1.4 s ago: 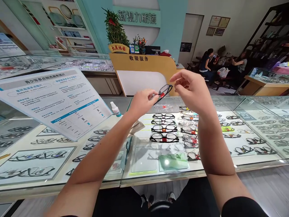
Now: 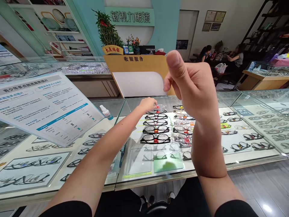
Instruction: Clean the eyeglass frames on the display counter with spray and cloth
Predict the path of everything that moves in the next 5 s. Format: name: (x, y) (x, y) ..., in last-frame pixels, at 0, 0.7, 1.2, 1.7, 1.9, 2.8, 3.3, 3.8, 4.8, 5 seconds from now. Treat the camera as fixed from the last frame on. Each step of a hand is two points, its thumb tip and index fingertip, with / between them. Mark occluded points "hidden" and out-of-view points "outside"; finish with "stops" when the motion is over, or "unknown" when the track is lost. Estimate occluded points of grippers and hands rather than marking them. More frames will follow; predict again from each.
clear pink eyeglasses: (158, 107) (157, 97) (138, 81) (138, 82) (139, 83) (138, 83) (141, 85) (142, 85) (132, 79) (129, 78)
left hand: (159, 107)/(157, 106) (154, 97)/(153, 99) (128, 82)/(131, 86) (125, 84)/(126, 86) (123, 84)/(129, 87) (126, 84)/(132, 87) (128, 86)/(132, 89) (132, 88)/(133, 89) (120, 79)/(123, 82) (116, 77)/(120, 79)
right hand: (162, 52)/(172, 97) (142, 59)/(174, 92) (123, 91)/(139, 95) (118, 96)/(133, 97) (118, 95)/(135, 98) (166, 65)/(166, 67) (131, 84)/(144, 68) (145, 87)/(145, 61) (151, 97)/(141, 96) (150, 101)/(138, 100)

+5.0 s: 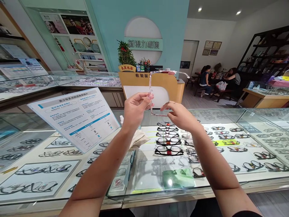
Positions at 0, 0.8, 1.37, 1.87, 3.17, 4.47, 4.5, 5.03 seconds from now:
clear pink eyeglasses: (152, 94) (159, 98) (167, 108) (169, 118) (155, 130) (165, 122) stops
small spray bottle: (122, 120) (122, 120) (123, 121) hidden (146, 130) (126, 120) (126, 120) (123, 122)
left hand: (154, 95)/(152, 96) (152, 99)/(151, 103) (128, 119)/(121, 116) unknown
right hand: (170, 113)/(160, 111) (156, 111)/(154, 105) (164, 114)/(160, 110) (168, 121)/(164, 119) (155, 132)/(149, 136) (165, 122)/(159, 123) stops

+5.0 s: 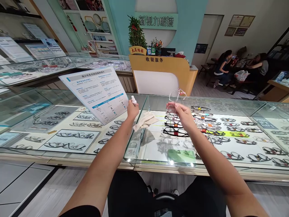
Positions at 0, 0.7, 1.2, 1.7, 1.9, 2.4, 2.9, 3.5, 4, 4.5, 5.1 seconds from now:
clear pink eyeglasses: (174, 104) (174, 103) (175, 104) (175, 103) (174, 103) (173, 104) (173, 103) (174, 103) (174, 102) (178, 74) (189, 70)
beige cleaning cloth: (146, 121) (146, 121) (147, 118) (148, 117) (149, 116) (148, 119) (150, 120) (148, 119) (147, 110) (174, 94) (176, 78)
left hand: (137, 104)/(135, 101) (152, 112)/(150, 112) (148, 110)/(148, 111) (153, 107)/(147, 111) (154, 104)/(148, 108) (145, 113)/(149, 110) (150, 115)/(151, 114) (150, 114)/(149, 114) (150, 97)/(148, 101) (175, 80)/(170, 87) (166, 84)/(160, 88)
right hand: (175, 103)/(168, 104) (175, 103)/(168, 104) (175, 103)/(168, 104) (175, 103)/(168, 104) (175, 103)/(168, 104) (174, 104)/(167, 105) (174, 103)/(167, 105) (174, 103)/(168, 104) (175, 101)/(169, 102) (184, 75)/(172, 79) (194, 67)/(181, 71)

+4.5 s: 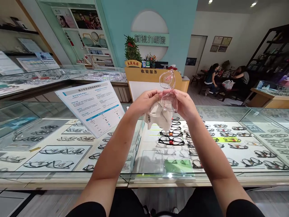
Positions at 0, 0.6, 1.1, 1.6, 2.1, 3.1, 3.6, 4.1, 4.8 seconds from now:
clear pink eyeglasses: (169, 90) (178, 86) (186, 82) (190, 80) (179, 90) (171, 96) (172, 94) (165, 97) (162, 97)
beige cleaning cloth: (160, 114) (164, 105) (175, 101) (173, 99) (172, 112) (159, 118) (159, 110) (159, 100) (160, 94)
left hand: (167, 94)/(163, 99) (160, 97)/(154, 100) (172, 97)/(173, 101) (164, 92)/(162, 96) (166, 97)/(168, 97) (168, 102)/(167, 105) (161, 96)/(157, 99) (156, 92)/(150, 94) (162, 91)/(154, 89)
right hand: (174, 91)/(164, 93) (182, 84)/(172, 87) (192, 78)/(180, 80) (197, 76)/(184, 77) (184, 87)/(176, 93) (175, 94)/(166, 100) (173, 92)/(166, 97) (162, 97)/(158, 103) (162, 98)/(157, 104)

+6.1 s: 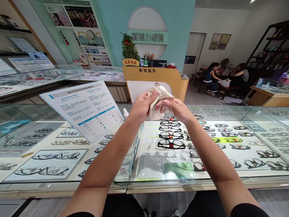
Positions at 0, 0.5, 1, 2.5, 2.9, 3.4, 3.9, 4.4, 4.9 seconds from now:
clear pink eyeglasses: (164, 103) (163, 104) (165, 104) (166, 104) (168, 102) (168, 102) (166, 104) (172, 92) (167, 94)
beige cleaning cloth: (158, 99) (156, 100) (157, 102) (157, 103) (160, 102) (159, 106) (159, 104) (159, 105) (166, 112)
left hand: (161, 90)/(159, 95) (166, 100)/(161, 96) (159, 90)/(158, 98) (162, 91)/(159, 97) (168, 101)/(163, 94) (160, 92)/(161, 95) (160, 89)/(160, 95) (157, 87)/(162, 94) (167, 96)/(167, 106)
right hand: (163, 100)/(156, 107) (163, 102)/(160, 112) (163, 103)/(160, 113) (165, 102)/(163, 112) (167, 98)/(164, 109) (167, 99)/(164, 110) (163, 102)/(161, 113) (174, 89)/(168, 96) (170, 92)/(162, 98)

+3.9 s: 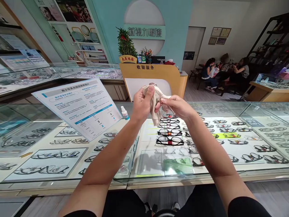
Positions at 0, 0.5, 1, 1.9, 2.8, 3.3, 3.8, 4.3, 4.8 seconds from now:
clear pink eyeglasses: (163, 101) (169, 89) (163, 90) (166, 87) (166, 86) (164, 87) (168, 85) (172, 91) (172, 98)
beige cleaning cloth: (156, 101) (156, 103) (163, 109) (164, 107) (164, 107) (162, 106) (163, 106) (135, 94) (148, 102)
left hand: (156, 85)/(156, 92) (154, 84)/(159, 91) (164, 92)/(164, 103) (174, 105)/(170, 95) (165, 93)/(168, 98) (173, 100)/(169, 95) (159, 88)/(163, 97) (151, 89)/(142, 96) (169, 113)/(161, 88)
right hand: (159, 99)/(158, 110) (171, 85)/(165, 93) (166, 88)/(159, 94) (170, 83)/(161, 89) (170, 83)/(160, 89) (169, 82)/(158, 89) (173, 81)/(162, 86) (176, 82)/(170, 97) (173, 96)/(172, 110)

